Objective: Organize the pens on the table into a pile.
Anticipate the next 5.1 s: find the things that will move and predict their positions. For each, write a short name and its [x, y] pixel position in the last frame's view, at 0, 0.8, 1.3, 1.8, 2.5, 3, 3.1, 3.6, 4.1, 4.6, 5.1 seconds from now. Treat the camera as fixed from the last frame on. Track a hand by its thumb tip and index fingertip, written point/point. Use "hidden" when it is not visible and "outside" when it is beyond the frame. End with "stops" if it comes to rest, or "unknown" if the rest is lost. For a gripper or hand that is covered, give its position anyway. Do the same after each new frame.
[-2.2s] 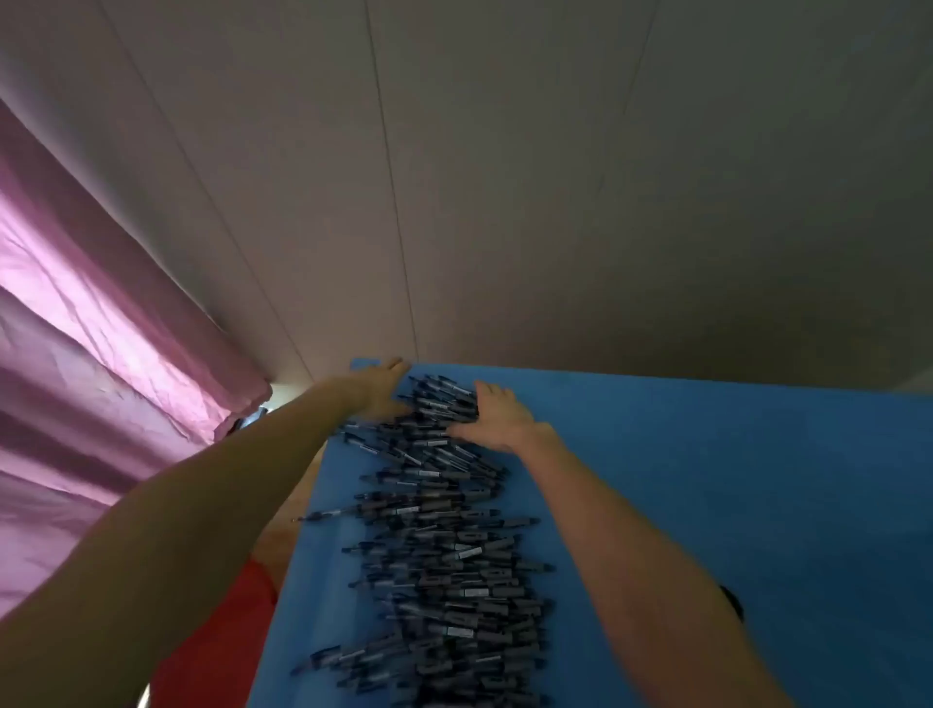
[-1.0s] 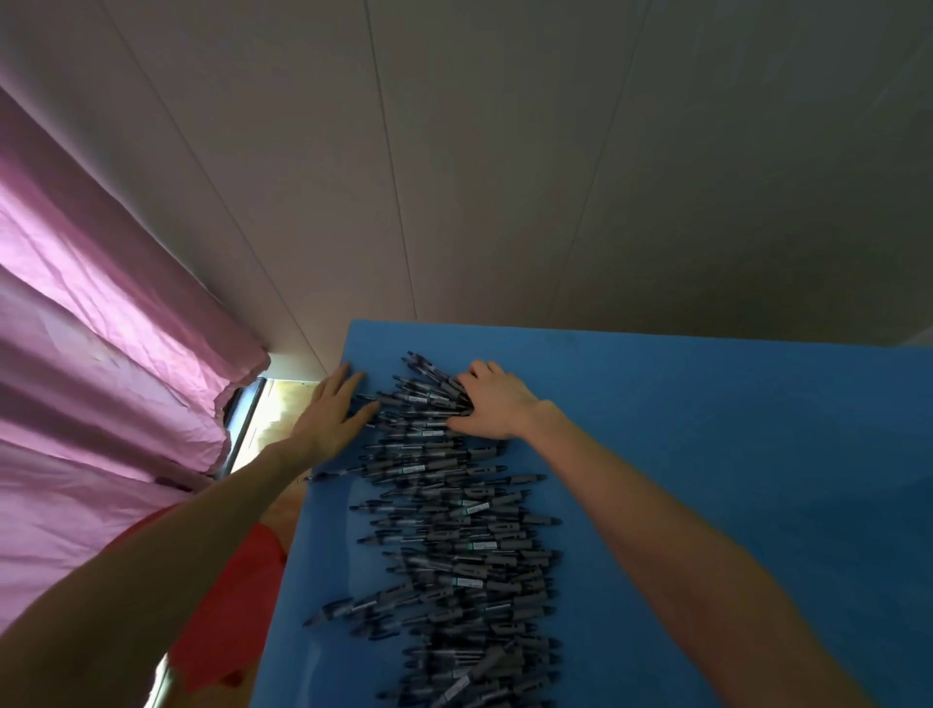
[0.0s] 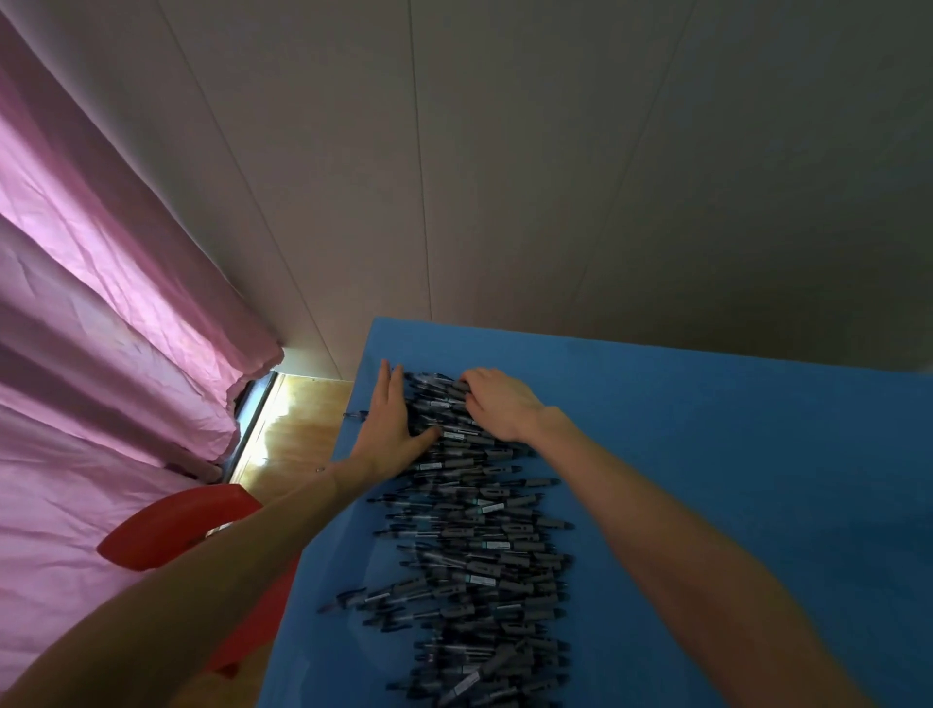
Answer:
pile of black pens: [469, 537] [468, 541] [471, 540] [472, 548] [474, 548] [473, 550] [471, 549] [469, 549] [471, 548] [472, 559] [471, 567]
left hand: [442, 428]/[398, 363] [417, 417]/[386, 380] [417, 434]/[386, 394] [431, 411]/[424, 380] [457, 429]/[441, 379] [426, 429]/[408, 367] [419, 430]/[396, 371] [412, 427]/[406, 385] [414, 423]/[408, 386] [403, 425]/[393, 389] [404, 431]/[395, 403]
right hand: [469, 394]/[466, 386] [443, 413]/[455, 377] [432, 416]/[449, 377] [465, 419]/[488, 369] [468, 423]/[484, 390] [452, 416]/[474, 390] [452, 416]/[472, 389] [452, 413]/[471, 383] [454, 416]/[479, 406] [467, 408]/[489, 411] [499, 410]/[516, 417]

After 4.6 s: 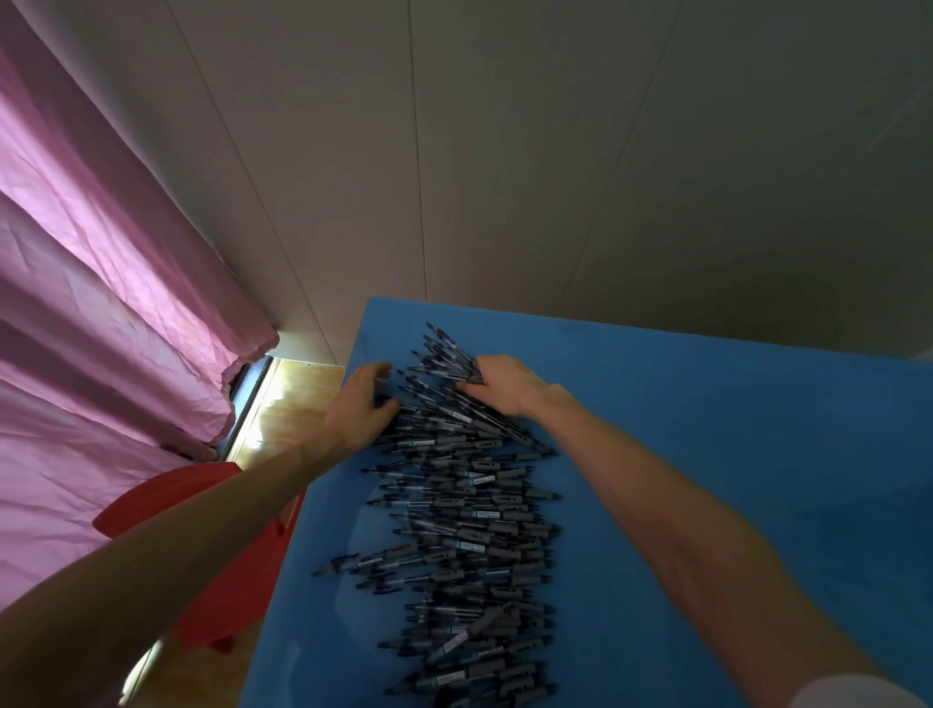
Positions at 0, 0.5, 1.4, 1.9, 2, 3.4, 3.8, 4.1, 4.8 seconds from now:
left hand: [396, 399]/[387, 365] [397, 405]/[389, 378] [396, 436]/[387, 413] [374, 464]/[373, 438] [369, 458]/[376, 438] [422, 415]/[417, 389] [408, 405]/[380, 377] [412, 419]/[391, 393] [418, 428]/[408, 388]
right hand: [460, 383]/[481, 387] [491, 385]/[508, 392] [465, 485]/[479, 433] [552, 425]/[583, 409] [556, 429]/[571, 418] [457, 415]/[473, 397] [462, 428]/[480, 395] [460, 427]/[482, 402] [459, 410]/[470, 384]

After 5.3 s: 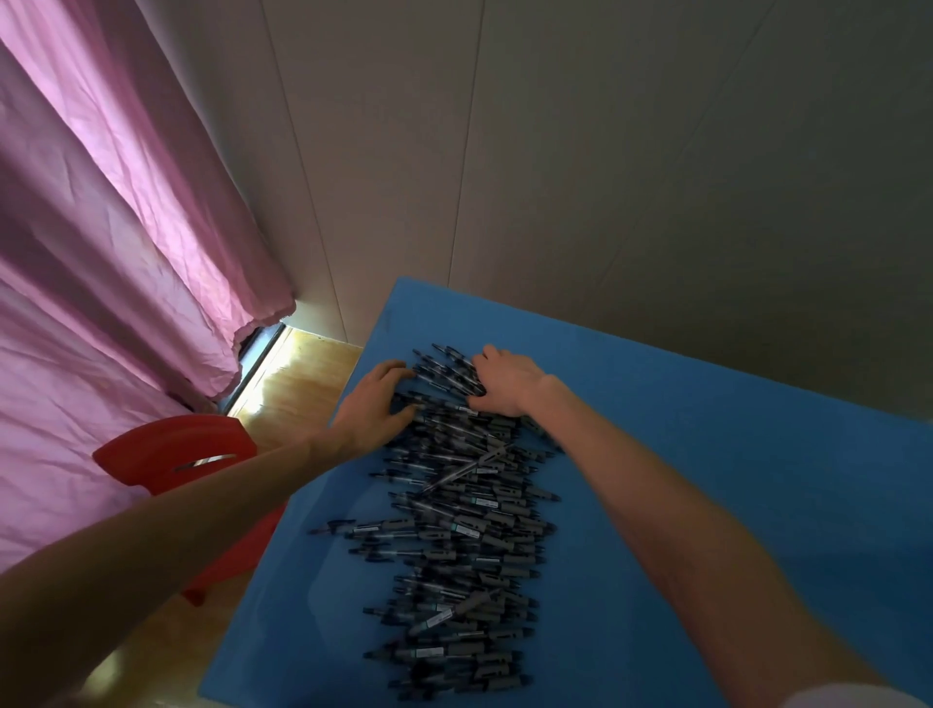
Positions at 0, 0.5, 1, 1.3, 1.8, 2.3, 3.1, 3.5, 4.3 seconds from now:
pile of black pens: [459, 523] [459, 525] [460, 526] [458, 533] [456, 535] [453, 548] [449, 551] [460, 549] [457, 550]
left hand: [414, 407]/[410, 370] [407, 407]/[410, 387] [410, 403]/[413, 386] [410, 405]/[414, 388] [403, 401]/[403, 381] [389, 497]/[398, 476] [409, 517]/[392, 471] [422, 534]/[402, 484] [373, 532]/[341, 491]
right hand: [467, 395]/[482, 368] [471, 397]/[492, 381] [471, 399]/[493, 393] [482, 406]/[503, 394] [516, 410]/[541, 405] [457, 539]/[480, 521] [457, 531]/[478, 476] [527, 592]/[583, 550] [480, 611]/[551, 561]

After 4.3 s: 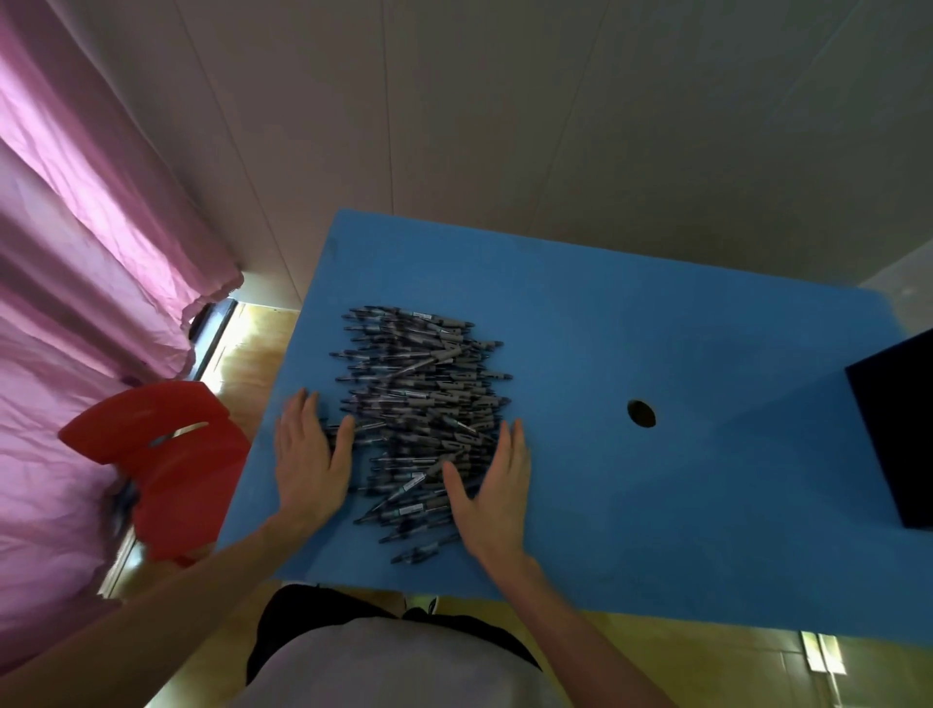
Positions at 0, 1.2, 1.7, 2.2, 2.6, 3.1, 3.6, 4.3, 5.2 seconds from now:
pile of black pens: [423, 423] [412, 417] [416, 407] [415, 414] [416, 412] [410, 405] [415, 395] [424, 404] [423, 409]
left hand: [345, 418]/[311, 396] [412, 532]/[396, 471] [400, 522]/[378, 470] [409, 528]/[375, 459] [385, 501]/[366, 451] [421, 499]/[371, 437] [421, 475]/[334, 398] [396, 457]/[321, 399] [418, 497]/[356, 405]
right hand: [447, 461]/[506, 421] [434, 555]/[439, 485] [423, 527]/[436, 464] [441, 521]/[435, 476] [445, 511]/[447, 488] [446, 391]/[459, 375] [425, 385]/[445, 343] [501, 426]/[540, 405] [452, 456]/[503, 422]

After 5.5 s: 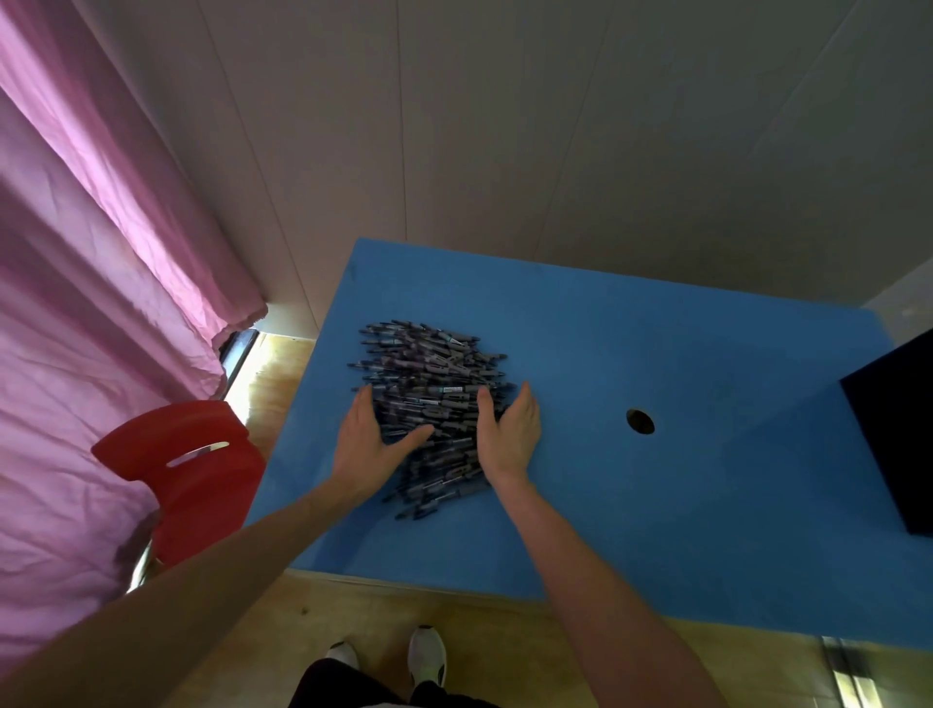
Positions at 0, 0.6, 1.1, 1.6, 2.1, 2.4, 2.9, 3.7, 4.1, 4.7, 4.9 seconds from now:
pile of black pens: [434, 409] [433, 411] [434, 412] [432, 412] [433, 407] [435, 399] [430, 394] [425, 387] stops
left hand: [429, 423]/[369, 385] [444, 402]/[394, 366] [383, 356]/[338, 357] [399, 360]/[370, 359] [405, 366]/[369, 355] [447, 479]/[411, 395] [425, 482]/[401, 403] [400, 466]/[387, 391] [388, 477]/[375, 404] [368, 456]/[368, 447] [400, 455]/[396, 450]
right hand: [483, 388]/[529, 383] [484, 372]/[513, 370] [497, 347]/[526, 345] [480, 351]/[495, 357] [491, 387]/[509, 371] [464, 498]/[506, 430] [443, 476]/[507, 421] [436, 458]/[503, 428] [429, 462]/[489, 418] [427, 458]/[507, 410] [431, 465]/[511, 413]

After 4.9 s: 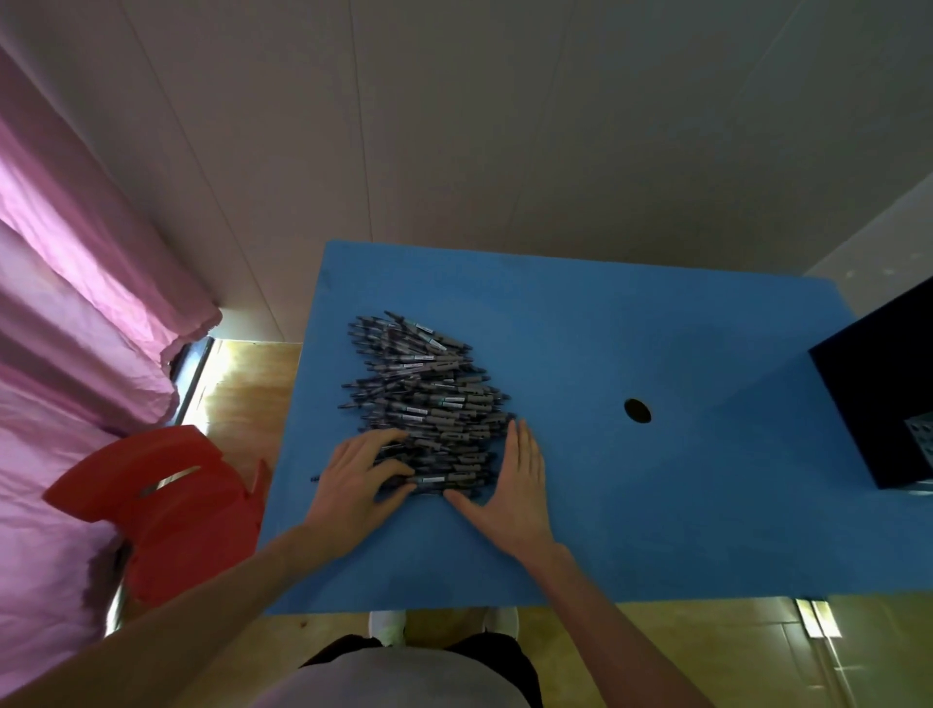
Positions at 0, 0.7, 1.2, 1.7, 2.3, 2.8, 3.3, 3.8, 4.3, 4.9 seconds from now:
left hand: [414, 479]/[406, 473] [401, 421]/[359, 393] [368, 383]/[342, 371] [393, 379]/[372, 366] [377, 320]/[342, 309] [399, 349]/[378, 334] [393, 342]/[372, 318] [378, 365]/[356, 343] [340, 422]/[324, 394] [366, 474]/[332, 436]
right hand: [446, 485]/[519, 420] [463, 429]/[509, 410] [483, 396]/[522, 384] [470, 387]/[498, 371] [472, 333]/[470, 356] [446, 341]/[445, 328] [411, 335]/[419, 322] [407, 341]/[422, 338] [403, 327]/[420, 321] [498, 437]/[534, 416]

